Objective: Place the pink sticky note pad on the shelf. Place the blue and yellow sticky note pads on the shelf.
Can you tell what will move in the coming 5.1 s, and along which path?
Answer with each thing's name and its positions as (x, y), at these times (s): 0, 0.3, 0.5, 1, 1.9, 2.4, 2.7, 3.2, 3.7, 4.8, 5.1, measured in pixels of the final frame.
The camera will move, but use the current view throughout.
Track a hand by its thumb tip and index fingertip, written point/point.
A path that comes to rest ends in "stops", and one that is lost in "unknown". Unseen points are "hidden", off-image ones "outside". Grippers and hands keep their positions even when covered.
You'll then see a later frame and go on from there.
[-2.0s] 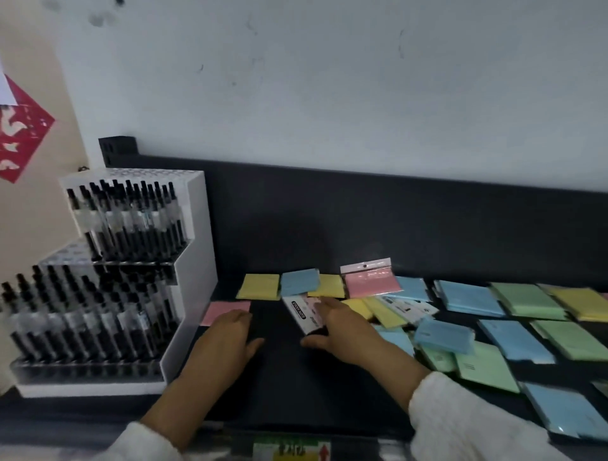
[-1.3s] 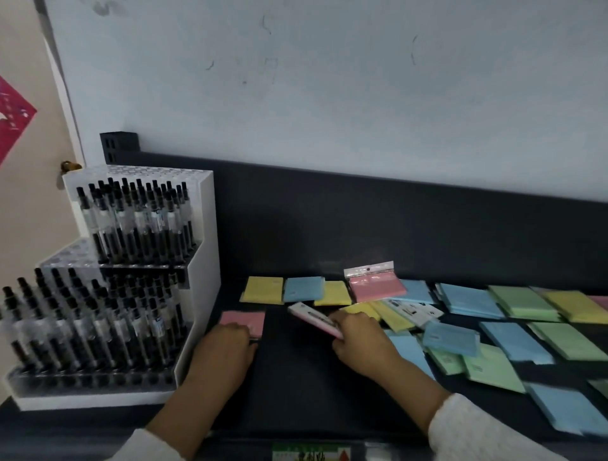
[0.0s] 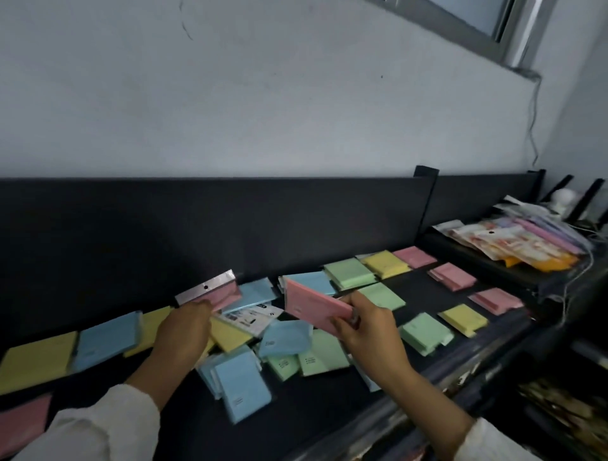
pink sticky note pad with printed back: (314, 306) (339, 303) (367, 305) (515, 291) (478, 239) (449, 233) (446, 232) (430, 236) (422, 253) hidden hidden
pink sticky note pad with white hang tab: (213, 293) (238, 265) (261, 263) (376, 264) (409, 225) (386, 227) (389, 223) (391, 224) (398, 229) (405, 253) (405, 253)
left hand: (201, 316)/(208, 312) (207, 304)/(219, 290) (225, 314)/(241, 287) (355, 316)/(372, 284) (408, 234)/(413, 223) (382, 248)/(390, 233) (389, 245)/(395, 229) (393, 249)/(398, 229) (401, 250)/(408, 231) (432, 251)/(423, 244) (400, 268)/(380, 265)
right hand: (335, 316)/(337, 311) (354, 311)/(358, 308) (376, 312)/(383, 311) (507, 299)/(514, 295) (473, 237)/(478, 231) (443, 230)/(441, 228) (437, 228)/(435, 225) (424, 233)/(417, 227) (419, 249)/(410, 240) (457, 224)/(446, 216) (450, 239)/(437, 231)

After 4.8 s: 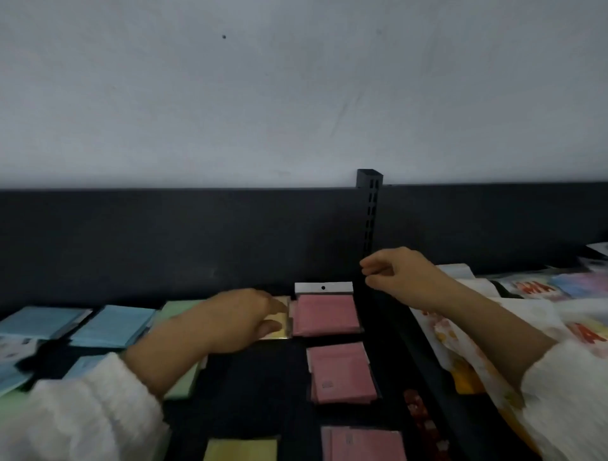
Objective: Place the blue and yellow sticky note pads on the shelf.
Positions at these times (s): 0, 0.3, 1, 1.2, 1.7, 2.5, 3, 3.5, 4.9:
wide blue sticky note pad: (21, 324) (21, 324) (21, 324) (21, 324) (21, 324) (3, 331) outside outside (67, 302)
left hand: (283, 318)/(292, 302) (130, 343)/(139, 326) outside outside outside outside outside outside outside
right hand: (362, 277)/(356, 259) (340, 302)/(332, 284) (23, 368)/(56, 338) outside outside outside outside outside (76, 307)/(71, 293)

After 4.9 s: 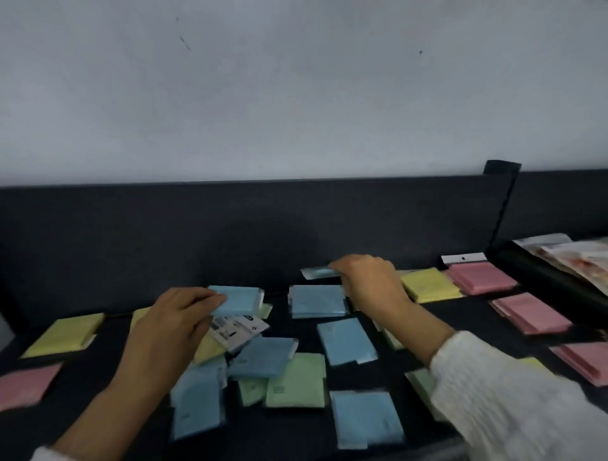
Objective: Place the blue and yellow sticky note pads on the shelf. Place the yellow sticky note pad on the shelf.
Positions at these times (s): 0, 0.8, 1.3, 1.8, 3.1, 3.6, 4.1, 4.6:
wide blue sticky note pad: (320, 273) (318, 298) stops
blue sticky note pad: (236, 300) (346, 323) (347, 335) stops
yellow sticky note pad: (65, 335) (65, 335) (65, 335) (65, 335) (68, 338) (75, 330) (123, 325) (220, 364)
yellow sticky note pad: (140, 317) (140, 317) (140, 317) (140, 317) (139, 322) (114, 300) (215, 346) (360, 395)
left hand: (202, 328)/(217, 300) (335, 343)/(344, 328) (333, 345)/(318, 327) (112, 374)/(115, 349) (80, 344)/(55, 342) (80, 350)/(54, 312) (122, 365)/(99, 294) (229, 416)/(204, 330)
right hand: (349, 273)/(329, 265) (353, 269)/(337, 257) (326, 279)/(309, 268) (209, 325)/(201, 306) (118, 338)/(154, 310) (104, 311)/(127, 298) (194, 367)/(230, 325) (340, 418)/(371, 373)

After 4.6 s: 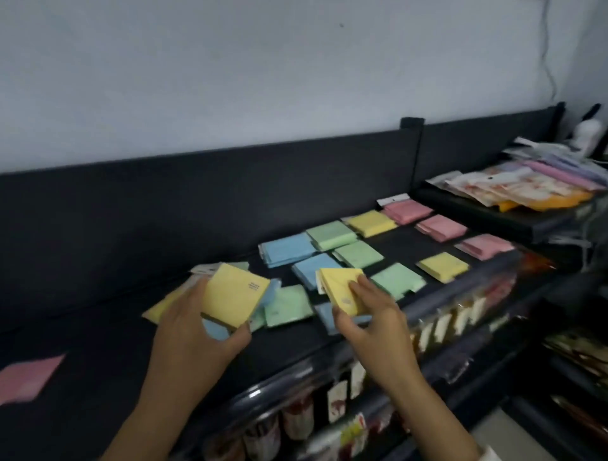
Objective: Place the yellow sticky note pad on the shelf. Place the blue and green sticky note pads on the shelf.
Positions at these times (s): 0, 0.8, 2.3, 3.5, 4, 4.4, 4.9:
yellow sticky note pad: (233, 295) (434, 284) (397, 225) (402, 244) stops
yellow sticky note pad: (344, 290) (505, 295) (420, 238) hidden hidden hidden hidden
blue sticky note pad: (258, 297) (258, 297) (258, 297) (258, 297) (258, 297) (258, 297) (244, 303)
left hand: (251, 326)/(212, 272) (462, 310)/(420, 261) (424, 233)/(389, 210) (382, 259)/(353, 266) (250, 354)/(223, 355) (177, 383)/(152, 385) (241, 357)/(218, 306)
right hand: (334, 306)/(348, 276) (510, 311)/(509, 281) (429, 225)/(421, 218) (449, 233)/(435, 222) (343, 283)/(327, 263) (252, 323)/(242, 303) (247, 306)/(249, 300)

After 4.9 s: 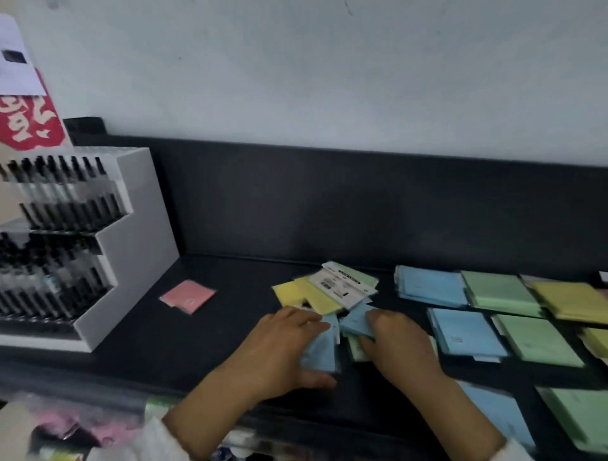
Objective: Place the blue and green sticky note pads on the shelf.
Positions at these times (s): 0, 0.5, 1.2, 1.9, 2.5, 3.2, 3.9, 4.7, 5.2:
narrow blue sticky note pad: (321, 349) (309, 311) (287, 284) (334, 307) (377, 320) (508, 418) (506, 411) (491, 406) (491, 406)
blue sticky note pad: (358, 320) (357, 312) (377, 302) (439, 349) (454, 324) (463, 326) stops
green sticky note pad: (357, 349) (357, 349) (357, 349) (357, 349) (357, 349) (357, 349) (357, 349) (376, 337) (381, 298)
green sticky note pad: (404, 352) (404, 352) (404, 352) (404, 352) (404, 352) (404, 352) (404, 352) (411, 340) (443, 300)
left hand: (336, 380)/(332, 313) (322, 316)/(307, 326) (291, 287)/(304, 282) (307, 316)/(330, 306) (352, 339)/(381, 317) (518, 456)/(531, 423) (510, 430)/(523, 408) (377, 364)/(371, 310) (382, 327)/(366, 289)
right hand: (361, 327)/(365, 321) (369, 319)/(365, 313) (389, 321)/(385, 304) (476, 395)/(446, 357) (508, 358)/(464, 319) (598, 390)/(565, 355) (538, 377)/(515, 344) (389, 352)/(387, 336) (447, 311)/(432, 278)

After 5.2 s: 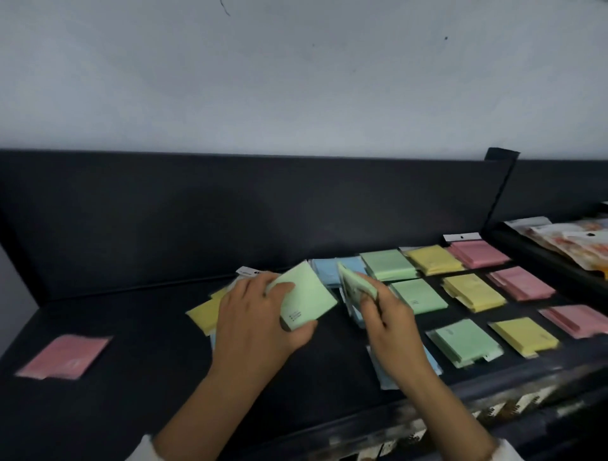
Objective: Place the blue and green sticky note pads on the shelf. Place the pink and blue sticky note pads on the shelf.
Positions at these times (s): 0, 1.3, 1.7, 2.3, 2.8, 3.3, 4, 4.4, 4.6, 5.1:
green sticky note pad: (303, 296) (410, 278) (433, 297) stops
green sticky note pad: (356, 285) (423, 296) (418, 296) (411, 294) (405, 293) stops
small pink sticky note pad: (65, 356) (65, 356) (65, 356) (65, 356) (65, 356) (92, 346) (104, 362) (184, 351) (269, 379) (374, 418)
small blue sticky note pad: (236, 342) (236, 342) (236, 342) (236, 342) (236, 342) (212, 350) (205, 366) (292, 364) (397, 408) (499, 445)
left hand: (312, 325)/(290, 292) (434, 298)/(408, 262) (448, 312)/(431, 279) (344, 311)/(330, 281) (177, 348)/(163, 311) (92, 355)/(78, 333) (97, 372)/(95, 335) (187, 375)/(181, 328) (284, 412)/(269, 354) outside/(389, 396)
right hand: (362, 294)/(346, 269) (447, 280)/(431, 275) (502, 280)/(484, 264) (392, 276)/(376, 262) (248, 329)/(237, 303) (180, 369)/(202, 325) (177, 381)/(196, 332) (271, 387)/(294, 325) (386, 433)/(404, 364) outside/(511, 396)

